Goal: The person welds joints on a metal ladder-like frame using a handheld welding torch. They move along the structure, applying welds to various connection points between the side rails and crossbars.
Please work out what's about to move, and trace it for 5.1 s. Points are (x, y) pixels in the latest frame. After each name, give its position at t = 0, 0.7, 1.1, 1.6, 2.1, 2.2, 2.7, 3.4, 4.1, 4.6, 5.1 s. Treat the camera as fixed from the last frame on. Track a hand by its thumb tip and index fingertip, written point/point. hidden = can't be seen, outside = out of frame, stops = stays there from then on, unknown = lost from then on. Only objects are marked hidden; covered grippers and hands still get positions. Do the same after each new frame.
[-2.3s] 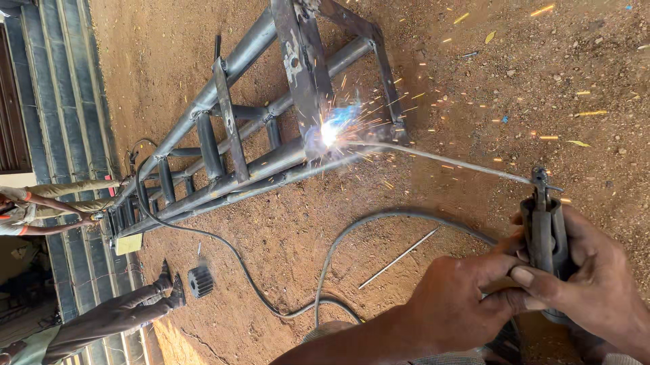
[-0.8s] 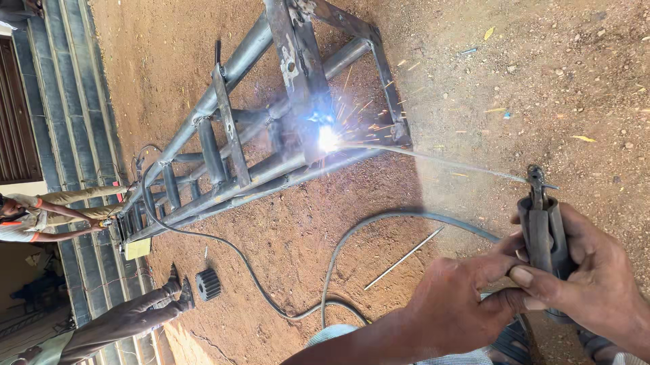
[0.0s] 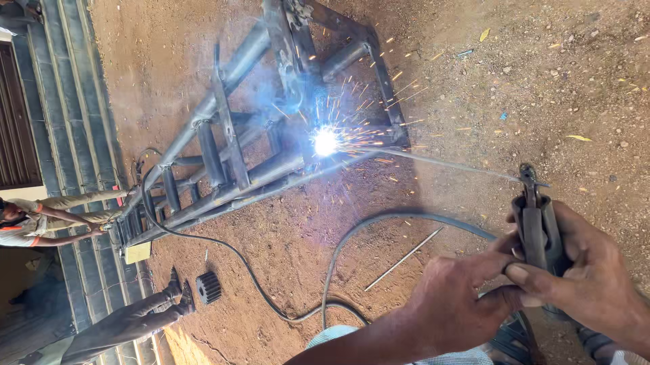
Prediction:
black welding electrode holder with rod: (537, 234) (540, 230) (514, 189) (486, 170) (568, 156) (579, 155) (570, 165) (287, 243) (260, 282) (275, 265) (275, 261)
left hand: (528, 302)/(527, 270) (532, 296)/(524, 263) (493, 246)/(494, 194) (471, 221)/(475, 193) (503, 255)/(503, 225) (506, 261)/(508, 234) (502, 262)/(512, 231) (268, 323)/(306, 266) (258, 316)/(291, 306) (272, 289)/(297, 276) (268, 287)/(297, 275)
right hand: (516, 266)/(519, 220) (513, 262)/(522, 214) (479, 215)/(501, 180) (456, 194)/(472, 158) (513, 168)/(554, 147) (527, 165)/(571, 147) (516, 158)/(551, 137) (311, 272)/(307, 245) (273, 300)/(253, 264) (284, 286)/(256, 242) (286, 282)/(257, 239)

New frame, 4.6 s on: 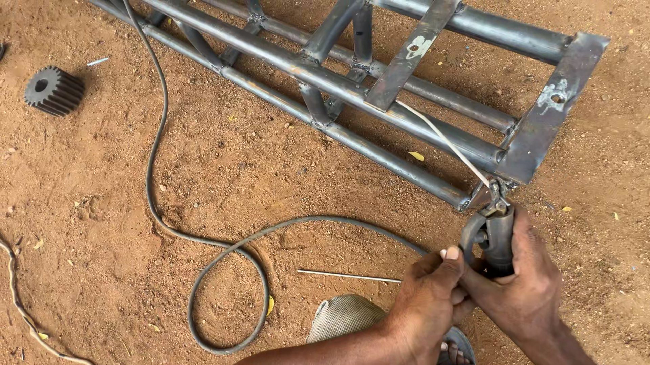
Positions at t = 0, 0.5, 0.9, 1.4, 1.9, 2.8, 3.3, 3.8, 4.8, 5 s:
black welding electrode holder with rod: (494, 238) (489, 233) (489, 234) (489, 234) (488, 233) (485, 232) stops
left hand: (451, 250)/(473, 259) (447, 244)/(465, 256) (447, 246)/(465, 259) (450, 244)/(465, 255) (449, 243)/(466, 258) (447, 243)/(462, 254) stops
right hand: (451, 255)/(505, 203) (449, 252)/(501, 200) (448, 255)/(502, 203) (447, 253)/(496, 203) (446, 253)/(500, 205) (445, 252)/(486, 210) (445, 253)/(491, 204) (445, 253)/(490, 202) (442, 252)/(496, 197) (443, 249)/(491, 194)

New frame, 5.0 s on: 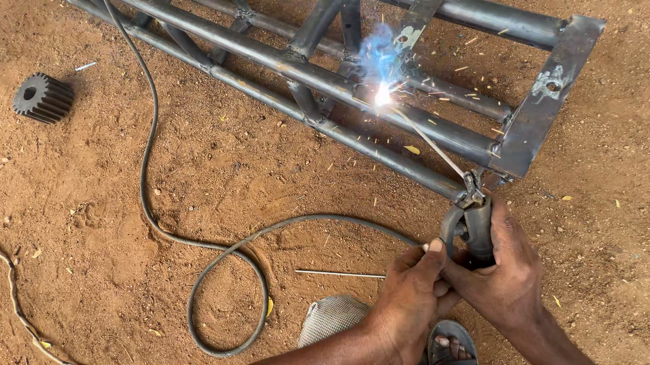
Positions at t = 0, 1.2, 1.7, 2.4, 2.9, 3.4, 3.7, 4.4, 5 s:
black welding electrode holder with rod: (473, 228) (472, 228) (471, 226) (469, 227) (492, 243) (465, 239) (406, 258) (414, 241) (414, 235)
left hand: (434, 240)/(455, 253) (433, 239)/(454, 251) (430, 239)/(447, 253) (434, 239)/(451, 250) (445, 247)/(460, 250) (413, 291)/(424, 270) (396, 294)/(402, 264) (410, 265)/(420, 241) (415, 257)/(429, 239)
right hand: (435, 250)/(483, 191) (433, 249)/(480, 188) (432, 249)/(476, 193) (431, 248)/(476, 192) (443, 251)/(496, 207) (463, 276)/(469, 218) (432, 273)/(407, 237) (433, 258)/(416, 229) (432, 251)/(414, 229)

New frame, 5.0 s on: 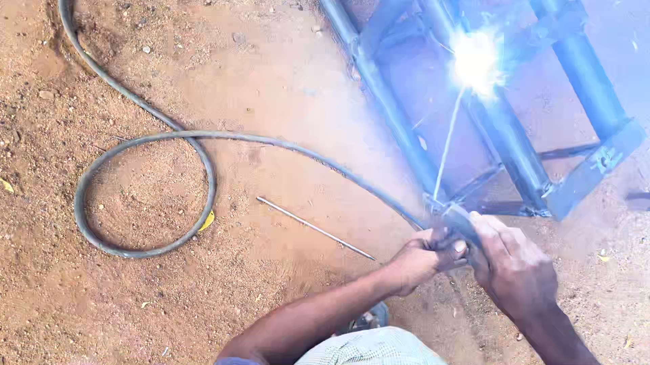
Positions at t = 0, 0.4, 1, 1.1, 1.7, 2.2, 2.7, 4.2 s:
left hand: (459, 246)/(466, 234) (461, 245)/(468, 240) (466, 242)/(472, 242) (466, 241)/(472, 244) (468, 241)/(474, 223) (470, 241)/(478, 229) (470, 241)/(478, 235) (472, 240)/(477, 226)
right hand: (475, 247)/(478, 221) (472, 243)/(475, 214) (473, 245)/(476, 213) (474, 244)/(476, 214) (477, 239)/(483, 214) (482, 238)/(482, 213) (484, 237)/(485, 214) (481, 233)/(484, 211)

